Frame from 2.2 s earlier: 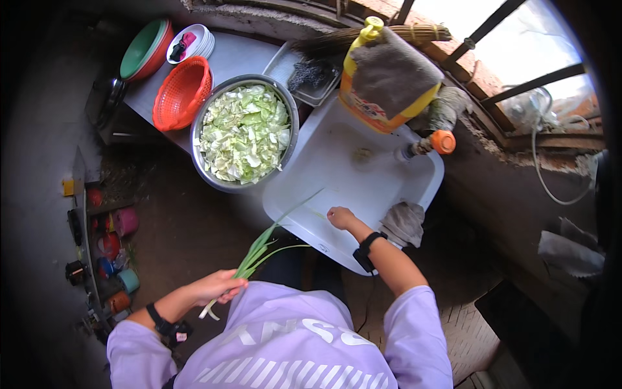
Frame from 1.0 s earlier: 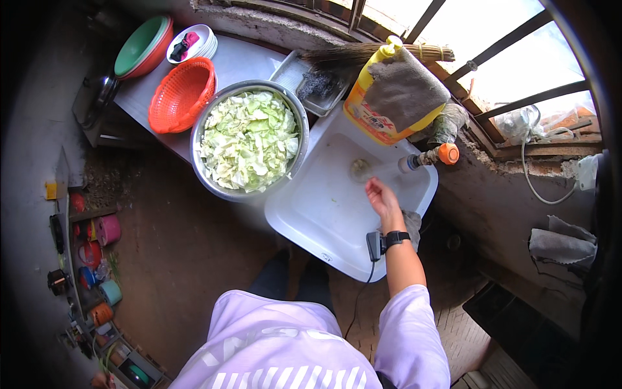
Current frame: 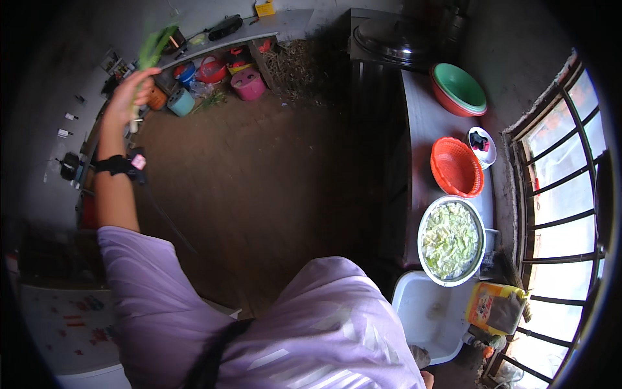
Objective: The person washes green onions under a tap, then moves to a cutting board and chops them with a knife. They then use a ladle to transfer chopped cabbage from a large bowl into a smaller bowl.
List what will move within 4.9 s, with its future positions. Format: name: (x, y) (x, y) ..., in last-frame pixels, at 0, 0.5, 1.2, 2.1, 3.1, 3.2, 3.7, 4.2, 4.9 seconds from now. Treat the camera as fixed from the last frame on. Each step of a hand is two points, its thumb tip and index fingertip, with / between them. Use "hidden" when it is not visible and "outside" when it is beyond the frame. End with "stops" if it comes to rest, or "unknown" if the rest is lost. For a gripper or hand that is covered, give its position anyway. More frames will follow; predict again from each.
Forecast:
bunch of green onions: (145, 66) (279, 82) (517, 214) (523, 278) (463, 261) (462, 265) (457, 284) (451, 298) (446, 311)
right hand: (410, 374)/(410, 374) (464, 322)/(463, 324) (512, 305)/(507, 302) unknown

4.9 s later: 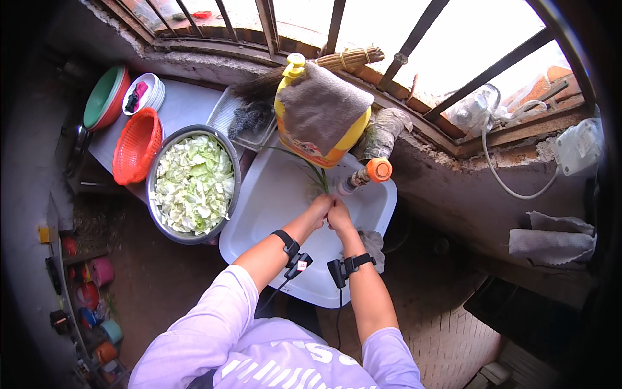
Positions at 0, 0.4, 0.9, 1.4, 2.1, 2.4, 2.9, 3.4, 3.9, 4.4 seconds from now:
bunch of green onions: (323, 185) (325, 193) (324, 204) (328, 190) (325, 191) (325, 184) (325, 184) (325, 188) stops
left hand: (336, 196)/(337, 198) (326, 187)/(331, 191) (320, 177)/(325, 183) (333, 184)/(339, 190) (325, 177)/(335, 184) (333, 185)/(341, 194) (335, 187)/(341, 195) (333, 183)/(342, 187) (331, 186)/(342, 188) (336, 194)/(346, 198)
right hand: (329, 203)/(326, 204) (330, 196)/(326, 203) (332, 201)/(328, 203) (337, 204)/(332, 205) (337, 198)/(331, 205) (329, 195)/(326, 199) (330, 200)/(328, 206) (338, 202)/(337, 203) (349, 198)/(347, 197) (331, 204)/(331, 206)

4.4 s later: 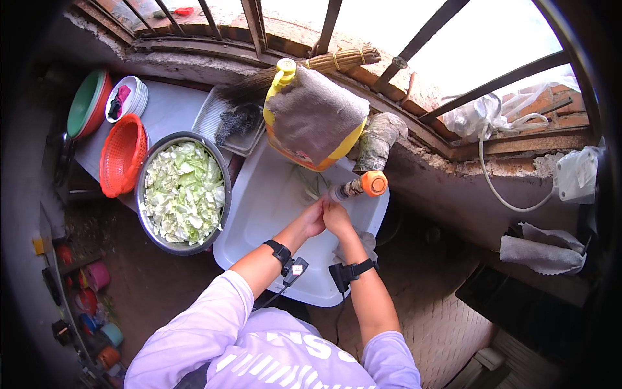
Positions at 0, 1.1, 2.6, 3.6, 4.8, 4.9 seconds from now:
bunch of green onions: (317, 193) (311, 225) (235, 264) (322, 199) (275, 259) (268, 266)
left hand: (328, 195)/(337, 199) (308, 236)/(303, 250) (225, 287)/(218, 294) (324, 181)/(326, 186) (269, 281)/(265, 278) (260, 289)/(256, 285)
right hand: (323, 205)/(322, 206) (319, 196)/(320, 198) (339, 189)/(335, 189) (340, 231)/(332, 231) (359, 184)/(384, 165) (363, 196)/(388, 176)

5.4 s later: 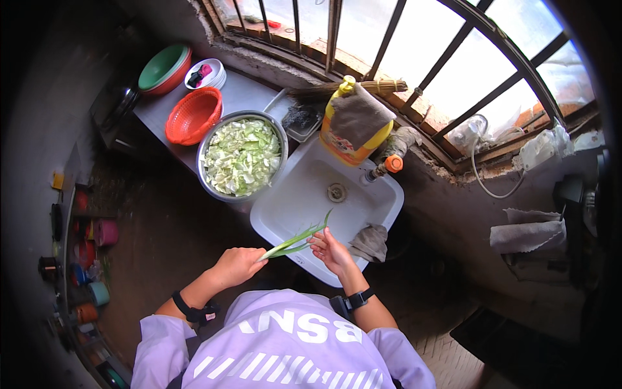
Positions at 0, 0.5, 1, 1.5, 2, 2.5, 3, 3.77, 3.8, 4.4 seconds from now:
bunch of green onions: (288, 245) (198, 263) (164, 288) (171, 284) (172, 266) (175, 257) (180, 280) (181, 267) stops
left hand: (266, 262)/(259, 262) (187, 286)/(184, 288) (164, 300)/(166, 304) (169, 299)/(171, 301) (171, 278)/(172, 280) (173, 269)/(174, 272) (179, 292)/(180, 294) (180, 278)/(181, 281) stops
right hand: (324, 232)/(313, 236) (331, 215)/(335, 213) (332, 197)/(341, 197) (332, 199)/(333, 198) (381, 202)/(383, 201) (380, 206)/(384, 203) (326, 202)/(338, 193) (370, 205)/(372, 205) (379, 208)/(381, 207) (354, 218)/(356, 218)

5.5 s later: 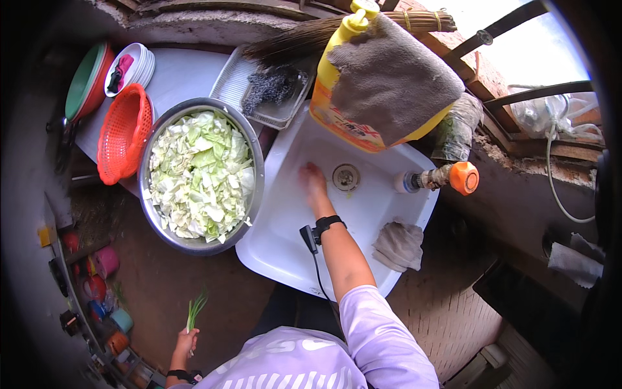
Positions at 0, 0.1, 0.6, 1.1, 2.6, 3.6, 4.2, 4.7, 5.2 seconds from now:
bunch of green onions: (192, 316) (193, 316) (193, 310) (195, 315) (186, 299) (233, 348) (307, 286) (291, 276) (279, 281)
orange tap handle: (464, 177) (464, 177) (464, 177) (464, 177) (464, 177) (453, 170) stops
round metal sink strainer: (345, 177) (345, 177) (345, 177) (345, 177) (454, 205) (345, 177) stops
left hand: (195, 330)/(198, 332) (195, 330)/(198, 332) (194, 326)/(197, 328) (197, 329)/(200, 331) (189, 313)/(191, 316) (225, 372)/(227, 373) (294, 317)/(298, 318) (282, 308)/(287, 311) unknown
right hand: (309, 171)/(307, 166) (327, 171)/(325, 167) (339, 186)/(337, 186) (337, 190)/(348, 177) (462, 205)/(463, 200) (451, 176)/(458, 151) (451, 178)/(453, 159) (430, 189)/(431, 178) (366, 172)/(363, 161)

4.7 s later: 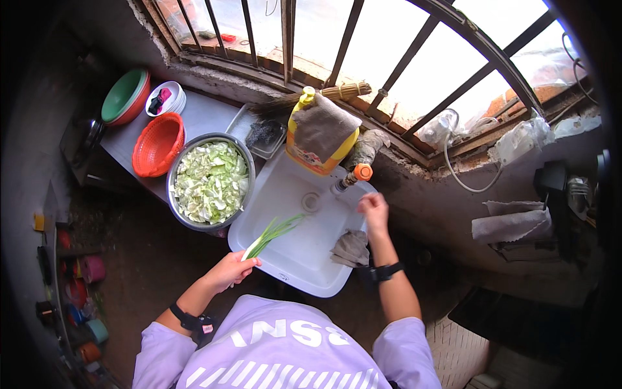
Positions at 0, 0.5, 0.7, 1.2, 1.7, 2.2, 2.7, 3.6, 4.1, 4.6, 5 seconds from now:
bunch of green onions: (264, 239) (257, 244) (253, 246) (276, 231) (328, 203) (327, 205) (307, 214) (275, 255) (179, 310) outside outside
right hand: (362, 196)/(363, 190) (325, 196)/(324, 189) (327, 199)/(326, 191) (336, 193)/(331, 190) (342, 248)/(341, 243) (340, 240)/(337, 239) (332, 197)/(333, 192) (364, 176)/(371, 163) (278, 239)/(280, 229) (159, 294)/(159, 282) (127, 297)/(127, 292)

